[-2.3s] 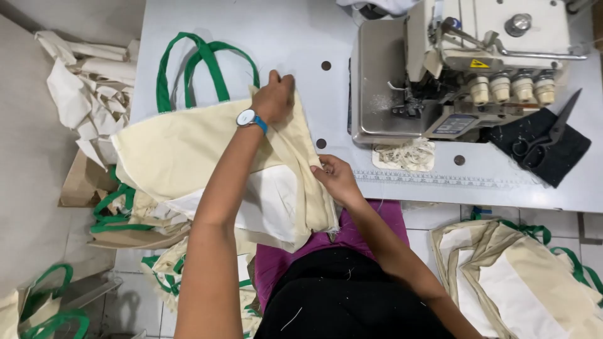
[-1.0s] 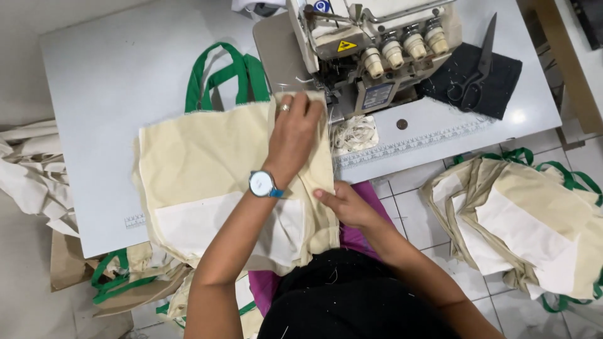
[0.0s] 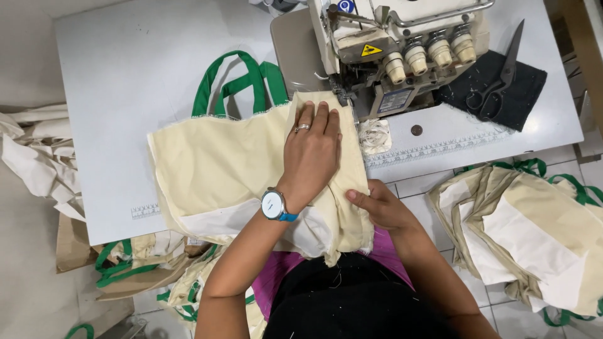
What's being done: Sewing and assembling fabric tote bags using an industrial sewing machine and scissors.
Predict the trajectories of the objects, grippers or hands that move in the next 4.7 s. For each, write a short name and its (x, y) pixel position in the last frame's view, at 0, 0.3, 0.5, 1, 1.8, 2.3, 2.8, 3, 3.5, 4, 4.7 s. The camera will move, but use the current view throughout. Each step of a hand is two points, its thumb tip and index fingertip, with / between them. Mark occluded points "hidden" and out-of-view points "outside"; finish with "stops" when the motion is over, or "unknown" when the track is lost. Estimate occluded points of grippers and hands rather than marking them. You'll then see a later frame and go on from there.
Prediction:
cream tote bag with green handles: (259, 177) (266, 172) (267, 169) (269, 159) (255, 147) (225, 126) (213, 108) (260, 121) (258, 115) (259, 104) (244, 92)
left hand: (338, 134)/(335, 112) (334, 130)/(336, 108) (332, 124)/(335, 100) (325, 92)/(326, 72) (161, 162)/(148, 160) (122, 145)/(108, 142) (111, 99)/(84, 85) (267, 140)/(240, 108) (339, 181)/(345, 179) (359, 161)/(351, 154) (335, 143)/(341, 128)
right hand: (345, 186)/(337, 196) (348, 180)/(340, 192) (346, 172)/(338, 182) (347, 141)/(337, 147) (343, 146)/(332, 151) (345, 144)/(332, 135) (341, 148)/(333, 144) (346, 154)/(341, 152) (353, 179)/(346, 183) (356, 154)/(348, 158) (354, 126)/(352, 141)

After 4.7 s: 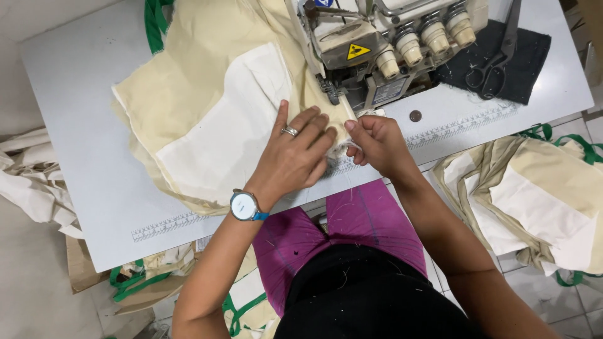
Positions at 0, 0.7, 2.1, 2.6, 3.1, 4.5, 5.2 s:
cream tote bag with green handles: (226, 104) (198, 100) (255, 207) (261, 200) (268, 197) (250, 144) (245, 131)
left hand: (330, 148)/(336, 131) (298, 90)/(306, 73) (325, 129)/(327, 112) (332, 122)/(323, 108) (324, 129)/(329, 118) (304, 98)/(308, 55) (363, 163)/(351, 127)
right hand: (349, 125)/(349, 141) (334, 163)/(328, 165) (339, 190)/(328, 174) (358, 172)/(346, 164) (352, 169)/(336, 164) (344, 161)/(338, 146) (350, 151)/(346, 167)

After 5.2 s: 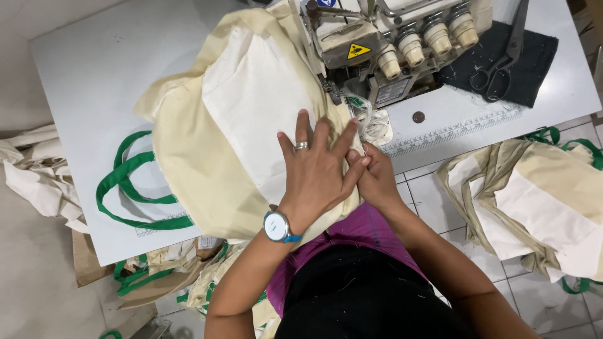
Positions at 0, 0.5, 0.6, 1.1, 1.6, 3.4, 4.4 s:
cream tote bag with green handles: (247, 127) (249, 123) (248, 123) (249, 123) (255, 129) (262, 122) (264, 122)
large black scissors: (506, 59) (506, 59) (506, 59) (506, 59) (509, 60) (429, 167) (388, 181)
left hand: (363, 161)/(352, 125) (335, 168)/(339, 152) (338, 167)/(338, 150) (339, 165)/(337, 150) (336, 123)/(344, 122) (358, 91)/(363, 81) (349, 126)/(357, 128)
right hand: (351, 149)/(347, 165) (365, 132)/(364, 132) (349, 130)/(365, 107) (360, 111)/(361, 114) (484, 85)/(503, 92) (446, 206)/(426, 194) (419, 208)/(405, 224)

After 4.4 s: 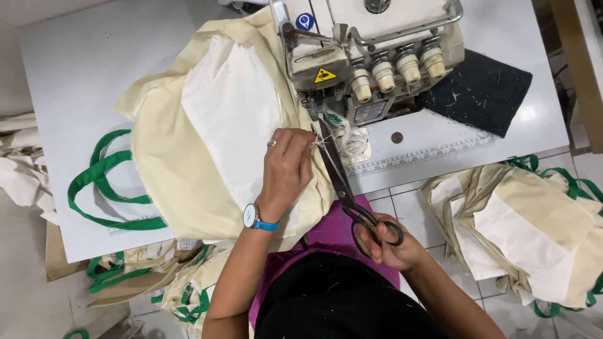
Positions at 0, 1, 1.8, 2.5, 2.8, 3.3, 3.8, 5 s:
cream tote bag with green handles: (224, 130) (227, 146) (227, 134) (215, 105) (212, 102) (202, 99) (186, 83) (231, 194)
large black scissors: (346, 196) (489, 79) (480, 84) stops
left hand: (308, 141)/(316, 143) (321, 181)/(319, 159) (304, 166)/(310, 141) (305, 167)/(314, 158) (298, 180)/(312, 166) (296, 155)/(306, 144) (283, 118)/(292, 107) (282, 138)/(283, 124)
right hand: (375, 224)/(363, 238) (461, 101)/(477, 112) (325, 172)/(318, 177) (323, 155)/(318, 162) (321, 150)/(318, 165) (328, 145)/(320, 161) (378, 145)/(384, 133) (289, 200)/(286, 199)

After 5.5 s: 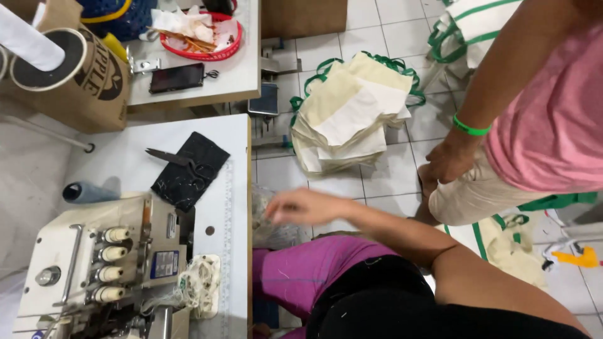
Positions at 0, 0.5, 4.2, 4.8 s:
right hand: (275, 218)/(266, 217) (278, 213)/(268, 211) (532, 308)/(461, 310) outside

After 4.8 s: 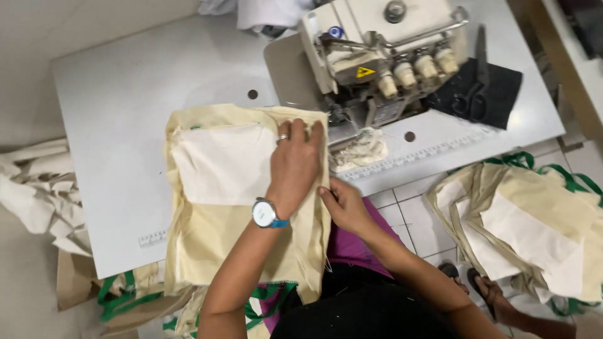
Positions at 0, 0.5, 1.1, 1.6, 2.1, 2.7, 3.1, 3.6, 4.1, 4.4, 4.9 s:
cream tote bag with green handles: (247, 198) (268, 197) (277, 189) (272, 161) (260, 136) (262, 128) (254, 105) (233, 78) (210, 117) (215, 117) (208, 125)
large black scissors: (478, 85) (478, 85) (478, 85) (478, 85) (478, 85) (478, 85) (478, 85) (478, 85) (484, 88) (493, 129) (336, 172)
left hand: (312, 144)/(320, 126) (326, 131)/(326, 114) (322, 133)/(329, 116) (302, 83)/(307, 69) (295, 43)/(291, 28) (347, 186)/(351, 172) (337, 161)/(343, 157) (310, 134)/(322, 114) (307, 123)/(296, 96) (293, 108)/(302, 83) (301, 116)/(296, 110)
right hand: (323, 189)/(315, 184) (348, 185)/(340, 185) (348, 173)/(347, 176) (348, 153)/(349, 159) (341, 163)/(336, 157) (353, 164)/(347, 169) (343, 153)/(341, 162) (412, 131)/(412, 131) (466, 105)/(472, 115) (478, 167)/(462, 172) (368, 185)/(350, 203)

